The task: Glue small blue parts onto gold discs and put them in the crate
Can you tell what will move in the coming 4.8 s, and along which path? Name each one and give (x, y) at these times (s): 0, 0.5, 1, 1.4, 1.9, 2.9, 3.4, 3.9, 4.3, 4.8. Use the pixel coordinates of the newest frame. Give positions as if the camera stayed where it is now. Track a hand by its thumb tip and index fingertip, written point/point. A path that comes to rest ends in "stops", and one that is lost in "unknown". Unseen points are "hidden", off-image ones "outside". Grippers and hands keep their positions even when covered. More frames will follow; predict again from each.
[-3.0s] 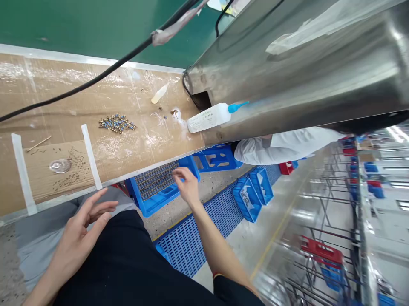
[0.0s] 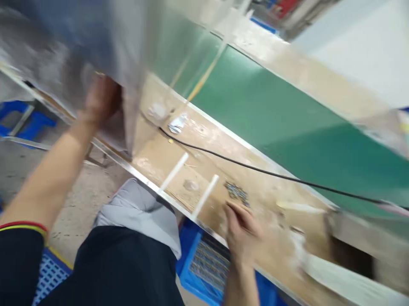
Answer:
small gold disc: hidden hidden (124, 179) (141, 192) (141, 194) (144, 198) (144, 197) (147, 199) (168, 203) (177, 206)
small blue and metal part: hidden (204, 189) (201, 189) (200, 189) (198, 189) (201, 191) (205, 191) (202, 190) (207, 193) (199, 207)
right hand: (229, 210)/(228, 207) (209, 192)/(207, 188) (207, 190)/(202, 187) (205, 190)/(201, 189) (205, 192)/(199, 188) (206, 192)/(201, 190) (211, 193)/(208, 190) (208, 192)/(204, 190) (212, 195)/(209, 192) (204, 210)/(206, 207)

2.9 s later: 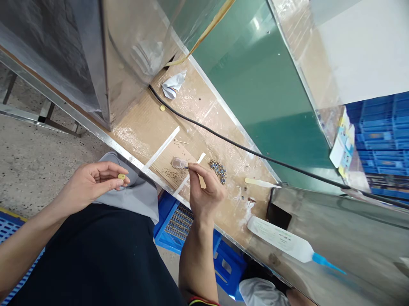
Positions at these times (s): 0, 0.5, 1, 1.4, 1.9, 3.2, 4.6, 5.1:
small gold disc: (122, 177) (122, 176) (126, 178) (151, 182) (160, 185) (154, 182) (156, 181) (162, 183)
small blue and metal part: (187, 167) (191, 167) (187, 167) (193, 169) (186, 187) (199, 178) (188, 169) (170, 186)
left hand: (128, 179)/(128, 175) (128, 179)/(127, 175) (131, 180)/(130, 175) (157, 185)/(157, 179) (162, 184)/(169, 182) (160, 187)/(162, 180) (159, 184)/(162, 178) (165, 187)/(173, 179)
right hand: (192, 169)/(187, 166) (197, 169)/(195, 167) (194, 169)/(190, 166) (198, 172)/(196, 169) (190, 189)/(194, 187) (200, 177)/(203, 175) (192, 173)/(190, 168) (173, 191)/(181, 187)

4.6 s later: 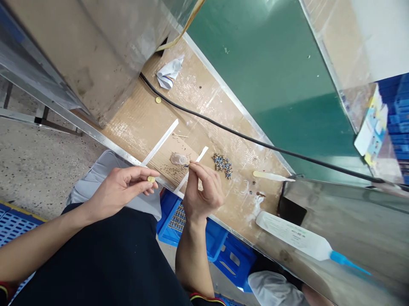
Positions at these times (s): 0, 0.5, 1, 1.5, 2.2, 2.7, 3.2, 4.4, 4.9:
small gold disc: (151, 179) (158, 182) (157, 183) (157, 185) (156, 187) hidden hidden (165, 192) (170, 197)
small blue and metal part: (187, 166) (166, 185) (162, 185) (161, 186) (159, 188) (161, 196) (161, 197) (163, 185) (166, 190)
left hand: (155, 183)/(159, 176) (160, 186)/(170, 177) (159, 188)/(170, 179) (158, 190)/(172, 180) (156, 191)/(169, 180) (156, 194)/(168, 191) (156, 192)/(168, 192) (166, 194)/(176, 174) (171, 198)/(179, 179)
right hand: (191, 170)/(188, 164) (169, 189)/(175, 187) (167, 188)/(168, 185) (167, 190)/(166, 188) (166, 197)/(163, 196) (159, 207)/(159, 209) (159, 207)/(158, 207) (170, 190)/(170, 186) (177, 192)/(173, 189)

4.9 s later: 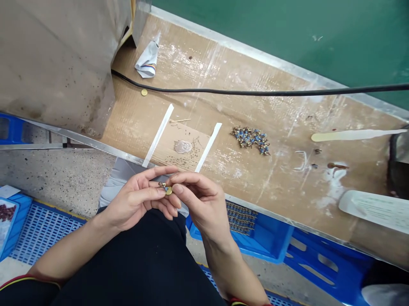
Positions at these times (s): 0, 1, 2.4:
small blue and metal part: (164, 185) (169, 194) hidden
left hand: (170, 192)/(180, 171) (160, 189)/(175, 170) (169, 196)/(185, 175)
right hand: (173, 185)/(171, 183) (172, 198)/(174, 195) (256, 227)/(261, 228)

